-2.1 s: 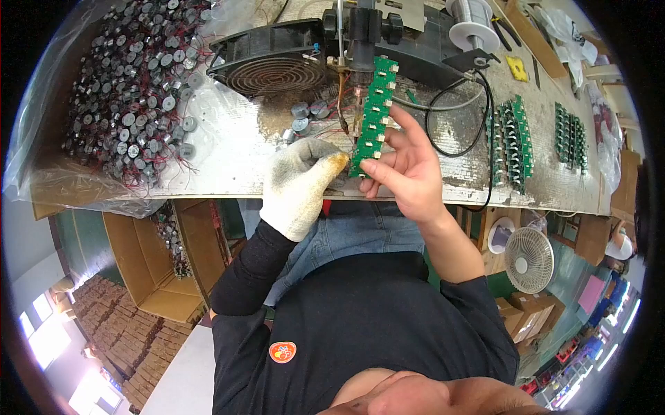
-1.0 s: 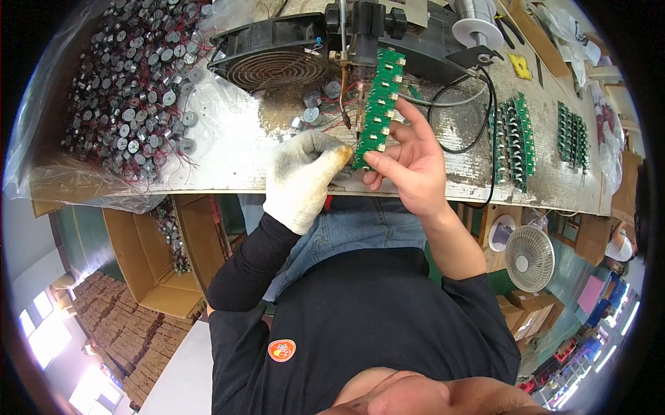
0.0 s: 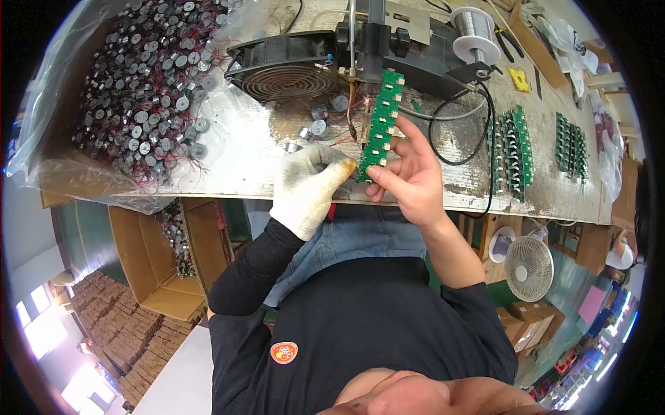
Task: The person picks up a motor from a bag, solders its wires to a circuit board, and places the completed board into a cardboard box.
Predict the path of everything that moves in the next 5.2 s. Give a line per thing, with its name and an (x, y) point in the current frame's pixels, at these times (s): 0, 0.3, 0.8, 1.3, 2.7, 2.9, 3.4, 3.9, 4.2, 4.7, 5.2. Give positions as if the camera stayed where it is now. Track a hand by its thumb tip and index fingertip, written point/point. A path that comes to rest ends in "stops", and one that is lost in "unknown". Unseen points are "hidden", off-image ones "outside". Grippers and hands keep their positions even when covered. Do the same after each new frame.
green circuit board strip: (381, 124) (388, 123) (390, 122) (388, 123) (396, 109) (396, 109) (396, 111) (393, 114) (394, 112) (393, 119) (426, 189)
small round wired motor: hidden hidden (174, 143) (161, 147) hidden hidden hidden hidden hidden hidden hidden
left hand: (345, 162)/(346, 163) (321, 185)/(311, 155) (185, 159)/(189, 145) (148, 134)/(150, 127) (346, 156)/(352, 158) (344, 156)/(349, 156) (346, 158)/(352, 158) (350, 163)/(351, 162) (347, 158)/(350, 158) (348, 167)/(351, 166) (394, 214)/(406, 196)
right hand: (375, 172)/(391, 116) (379, 166)/(398, 115) (381, 160)/(399, 113) (380, 161)/(398, 114) (385, 156)/(407, 103) (383, 155)/(406, 101) (385, 157)/(407, 103) (382, 160)/(402, 106) (382, 158)/(404, 104) (383, 166)/(404, 113) (417, 242)/(438, 174)

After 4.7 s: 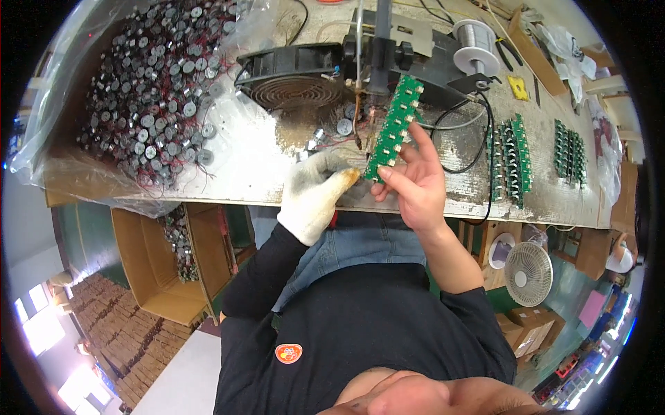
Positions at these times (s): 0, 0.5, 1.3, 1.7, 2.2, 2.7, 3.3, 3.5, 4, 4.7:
green circuit board strip: (395, 127) (427, 195) (444, 160) (446, 136) (462, 144) (469, 142) (470, 138) (464, 134) (476, 138) (268, 227)
left hand: (351, 173)/(354, 172) (396, 218)/(407, 201) (467, 173)/(465, 159) (460, 153)/(458, 136) (467, 161)/(468, 146) (471, 158)/(467, 136) (467, 154)/(464, 134) (460, 145)/(461, 130) (475, 168)/(469, 131) (301, 231)/(304, 219)
right hand: (385, 172)/(406, 120) (418, 245)/(439, 179) (497, 160)/(494, 163) (485, 132)/(473, 131) (491, 140)/(481, 140) (484, 135)/(475, 133) (481, 136)/(475, 125) (482, 134)/(471, 121) (486, 135)/(479, 122) (510, 168)/(517, 155)

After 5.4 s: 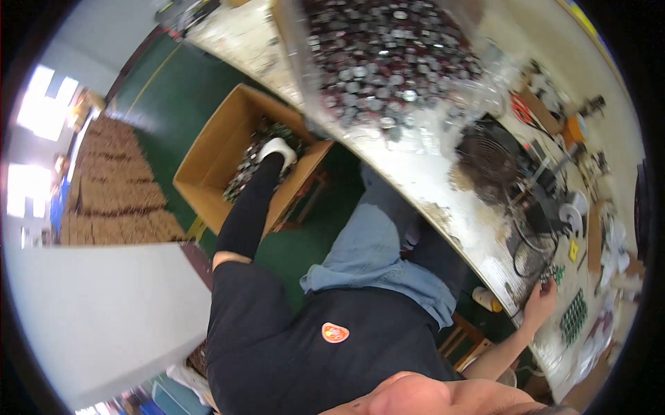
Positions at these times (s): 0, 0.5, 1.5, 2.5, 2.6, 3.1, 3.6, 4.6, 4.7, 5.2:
green circuit board strip: (550, 278) (555, 299) (503, 261) (490, 254) (490, 254) (491, 250) (488, 253) (490, 255) (493, 255) (491, 245)
small round wired motor: hidden (391, 134) hidden hidden hidden hidden hidden hidden (455, 204) (455, 204)
left hand: (291, 158)/(281, 152) (397, 146)/(390, 128) (456, 213)/(457, 204) (481, 227)/(476, 229) (482, 228)/(476, 229) (485, 224)/(480, 224) (481, 228)/(476, 228) (476, 224)/(474, 217) (446, 193)/(445, 178) (380, 148)/(382, 136)
right hand: (541, 282)/(550, 278) (559, 304)/(565, 293) (497, 262)/(506, 253) (480, 255)/(487, 246) (482, 254)/(488, 245) (482, 250)/(490, 243) (479, 253)/(486, 247) (487, 252)/(493, 243) (492, 254)/(498, 242) (486, 250)/(498, 232)

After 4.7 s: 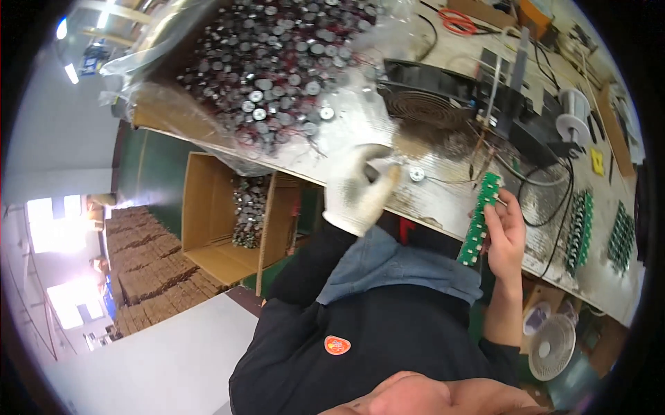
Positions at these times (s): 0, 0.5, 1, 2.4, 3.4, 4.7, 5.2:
green circuit board strip: (479, 219) (474, 206) (475, 208) (472, 205) (465, 210) (461, 217) (471, 210)
small round wired motor: hidden (302, 152) hidden hidden hidden hidden (409, 178)
left hand: (392, 170)/(384, 153) (309, 156)/(305, 143) (333, 150)/(329, 142) (419, 184)/(418, 174) (446, 183)/(449, 191) (450, 194)/(446, 200) (351, 167)/(354, 144)
right hand: (483, 213)/(489, 192) (474, 211)/(484, 181) (475, 211)/(485, 182) (471, 214)/(483, 183) (464, 221)/(474, 187) (459, 228)/(472, 195) (470, 219)/(483, 186)

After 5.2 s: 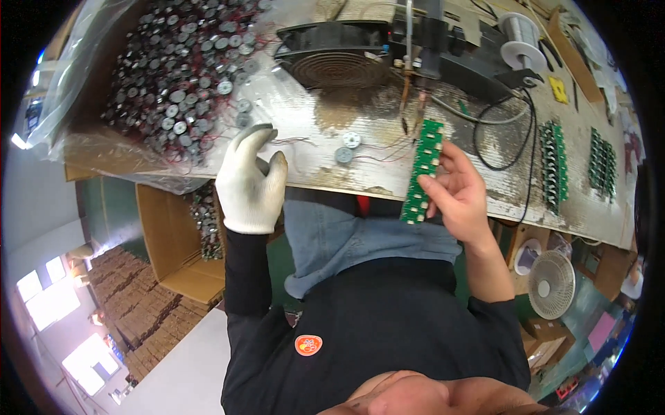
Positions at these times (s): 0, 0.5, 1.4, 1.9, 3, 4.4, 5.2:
green circuit board strip: (423, 171) (421, 171) (419, 165) (415, 165) (415, 160) (414, 165) (431, 153)
small round wired motor: hidden hidden (308, 168) hidden hidden hidden (345, 123)
left hand: (279, 158)/(274, 134) (252, 135)/(252, 122) (309, 145)/(306, 136) (393, 166)/(393, 166) (394, 155)/(392, 159) (389, 153)/(382, 155) (341, 158)/(321, 128)
right hand: (424, 181)/(431, 141) (423, 179)/(430, 141) (415, 189)/(432, 137) (413, 192)/(427, 136) (412, 188)/(428, 133) (410, 193)/(429, 137) (425, 173)/(447, 127)

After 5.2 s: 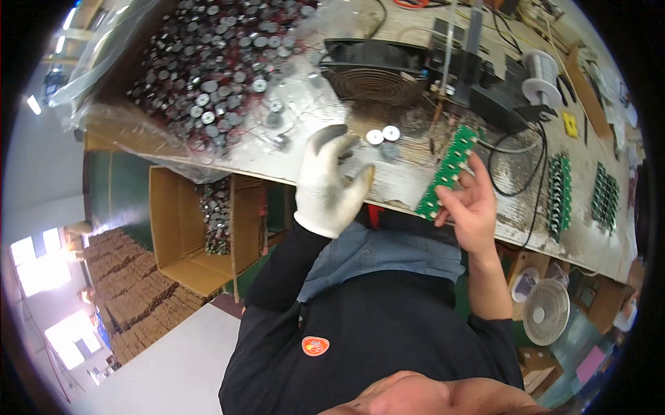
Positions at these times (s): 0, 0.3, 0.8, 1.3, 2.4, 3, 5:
left hand: (365, 167)/(350, 136) (305, 119)/(297, 104) (311, 123)/(312, 119) (401, 178)/(396, 174) (407, 168)/(406, 170) (406, 169)/(404, 169) (291, 129)/(268, 112)
right hand: (441, 191)/(464, 150) (438, 187)/(460, 147) (437, 195)/(461, 147) (427, 207)/(455, 151) (429, 199)/(458, 142) (425, 205)/(453, 149) (442, 187)/(463, 142)

